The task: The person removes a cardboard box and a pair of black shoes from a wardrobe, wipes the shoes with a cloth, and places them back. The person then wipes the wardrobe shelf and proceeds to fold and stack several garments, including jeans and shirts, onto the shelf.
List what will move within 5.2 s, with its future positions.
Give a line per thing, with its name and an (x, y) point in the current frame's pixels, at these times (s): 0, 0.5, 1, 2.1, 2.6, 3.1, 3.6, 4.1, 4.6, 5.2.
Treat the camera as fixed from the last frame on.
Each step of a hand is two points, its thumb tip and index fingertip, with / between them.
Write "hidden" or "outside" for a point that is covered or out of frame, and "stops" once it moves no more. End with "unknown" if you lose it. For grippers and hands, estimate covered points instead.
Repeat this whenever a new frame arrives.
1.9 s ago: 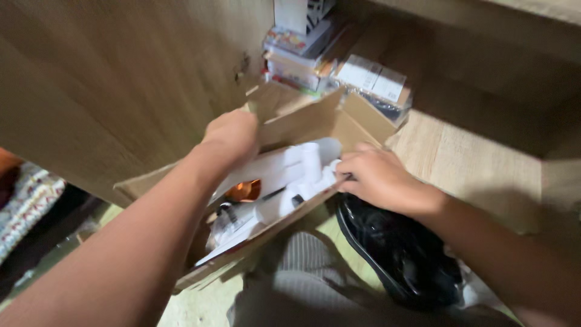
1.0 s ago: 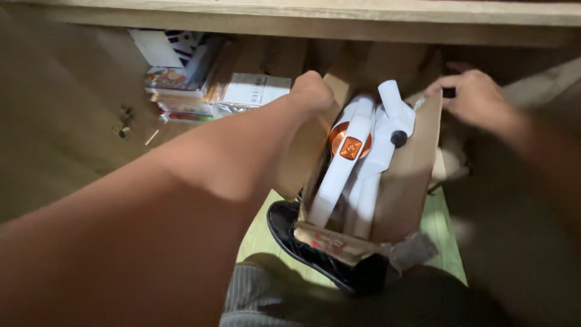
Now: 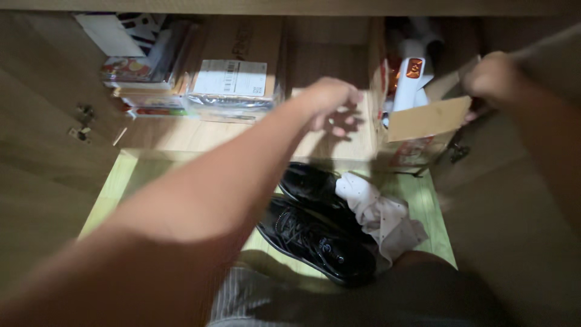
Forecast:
open cardboard box with white appliance: (419, 104) (367, 88) (345, 70) (349, 60) (325, 43) (307, 31) (296, 41) (288, 38) (342, 14) (342, 14)
plastic-wrapped Finetic shoe box: (236, 68) (236, 68) (236, 68) (211, 84) (168, 133) (133, 203) (142, 224) (144, 231) (141, 218) (296, 77)
left hand: (358, 98)/(363, 99) (356, 122)/(355, 135) (278, 89)/(281, 98) (176, 123)/(182, 121) (103, 174)/(108, 180) (27, 253)/(45, 254) (46, 275)/(60, 275) (60, 287)/(76, 284) (34, 261)/(53, 263) (212, 72)/(214, 80)
right hand: (474, 79)/(469, 89) (419, 86)/(404, 92) (383, 61)/(377, 77) (397, 58)/(394, 61) (385, 32)/(380, 33) (344, 17)/(330, 23) (316, 14)/(306, 27) (316, 37)/(313, 55) (290, 132)/(290, 145) (383, 82)/(379, 97)

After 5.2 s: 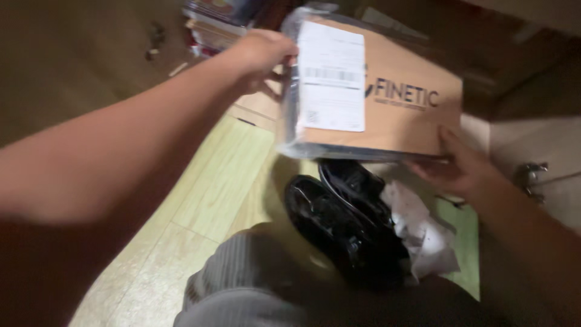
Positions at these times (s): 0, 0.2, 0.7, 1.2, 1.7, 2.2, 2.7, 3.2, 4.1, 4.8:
plastic-wrapped Finetic shoe box: (372, 91) (406, 102) (438, 111) (432, 113) (438, 108) stops
pair of glossy black shoes: (350, 227) (350, 227) (350, 227) (350, 227) (350, 227) (350, 227) (350, 227) (342, 215) (300, 178) (297, 174)
white dotted cloth: (419, 229) (419, 229) (419, 229) (419, 229) (419, 229) (410, 228) (408, 153) (212, 138) (211, 144) (215, 150)
left hand: (297, 50)/(293, 59) (346, 56)/(340, 62) (375, 120)/(366, 98) (377, 96)/(381, 89) (358, 105)/(350, 112) (302, 142)/(299, 143) (361, 138)/(350, 123) (203, 95)/(194, 100) (210, 143)/(211, 142) (223, 168)/(222, 137)
right hand: (444, 132)/(430, 143) (473, 142)/(453, 154) (501, 153)/(480, 153) (483, 147)/(462, 147) (430, 162)/(425, 169) (400, 198)/(400, 190) (400, 97)/(379, 86) (360, 216)/(364, 203) (316, 175)/(309, 156) (311, 179)/(313, 161)

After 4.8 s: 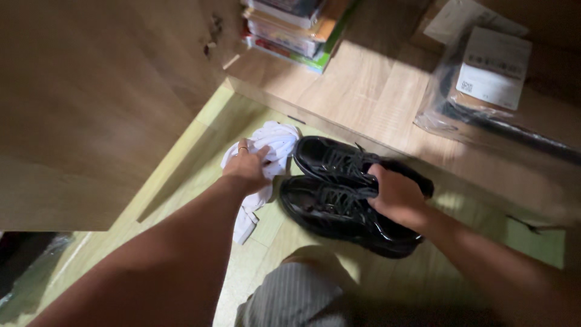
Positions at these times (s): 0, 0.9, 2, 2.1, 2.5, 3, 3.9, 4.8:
pair of glossy black shoes: (356, 195) (404, 173) outside outside outside outside outside (545, 148)
white dotted cloth: (263, 168) (284, 139) outside outside (365, 6) hidden hidden (273, 128)
left hand: (268, 183)/(267, 147) (381, 146)/(378, 102) outside outside outside unknown
right hand: (370, 199)/(372, 178) (370, 155)/(366, 140) (545, 114)/(509, 76) (549, 107)/(514, 76) outside outside outside (549, 126)/(549, 95)

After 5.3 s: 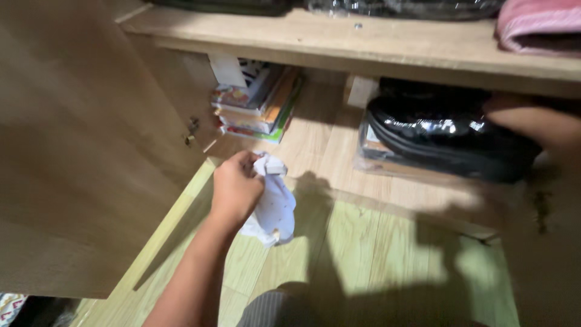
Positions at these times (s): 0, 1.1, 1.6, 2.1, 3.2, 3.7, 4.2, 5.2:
pair of glossy black shoes: (454, 127) (447, 130) (446, 135) (457, 134) (426, 113) stops
white dotted cloth: (271, 204) (287, 213) (283, 216) (285, 216) (304, 192) (320, 129) (341, 60) (391, 36)
left hand: (257, 176)/(258, 160) (274, 189)/(276, 174) (272, 188)/(274, 175) (274, 192)/(278, 177) (290, 164)/(302, 152) (311, 138)/(285, 92) (260, 56)/(279, 67) (260, 50)/(229, 23)
right hand: (478, 126)/(488, 115) (438, 169)/(454, 125) (438, 176)/(455, 121) (405, 180)/(378, 160) (349, 203)/(346, 162) (367, 44)/(348, 42) outside/(418, 12) (357, 84)/(371, 22)

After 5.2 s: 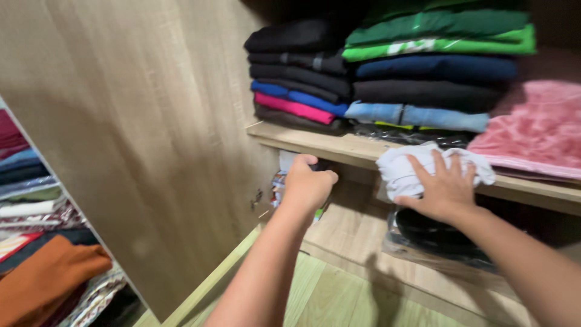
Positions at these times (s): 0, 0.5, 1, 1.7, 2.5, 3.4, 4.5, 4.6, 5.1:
white dotted cloth: (427, 168) (434, 158) (432, 166) (439, 114) outside outside outside outside outside
left hand: (333, 174)/(313, 156) (302, 183)/(294, 169) (320, 194)/(305, 175) (387, 65)/(362, 60) outside outside outside outside outside
right hand: (401, 200)/(410, 158) (419, 180)/(422, 145) (422, 190)/(423, 152) (466, 113)/(452, 95) outside outside outside outside outside

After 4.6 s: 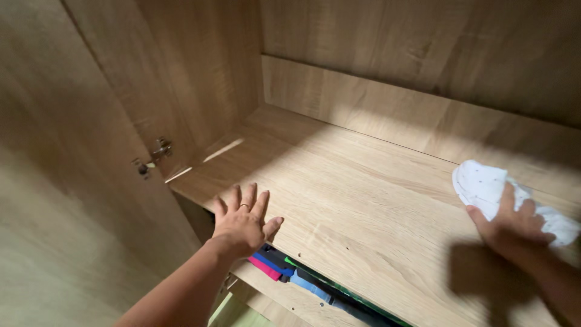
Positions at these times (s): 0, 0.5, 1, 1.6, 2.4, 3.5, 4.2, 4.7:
white dotted cloth: (504, 198) (314, 209) (394, 154) (236, 136) (351, 148) (451, 260) (537, 326) (452, 252)
left hand: (281, 218)/(263, 190) (279, 225)/(260, 191) (281, 223)/(260, 190) (282, 229)/(256, 188) (282, 224)/(261, 191) (278, 219)/(265, 190) (280, 224)/(271, 195) (282, 232)/(275, 202)
right hand: (467, 214)/(503, 188) (323, 242)/(318, 209) (379, 169)/(398, 147) (216, 153)/(231, 146) (336, 157)/(344, 143) (418, 267)/(435, 242) outside/(550, 318) (438, 272)/(450, 239)

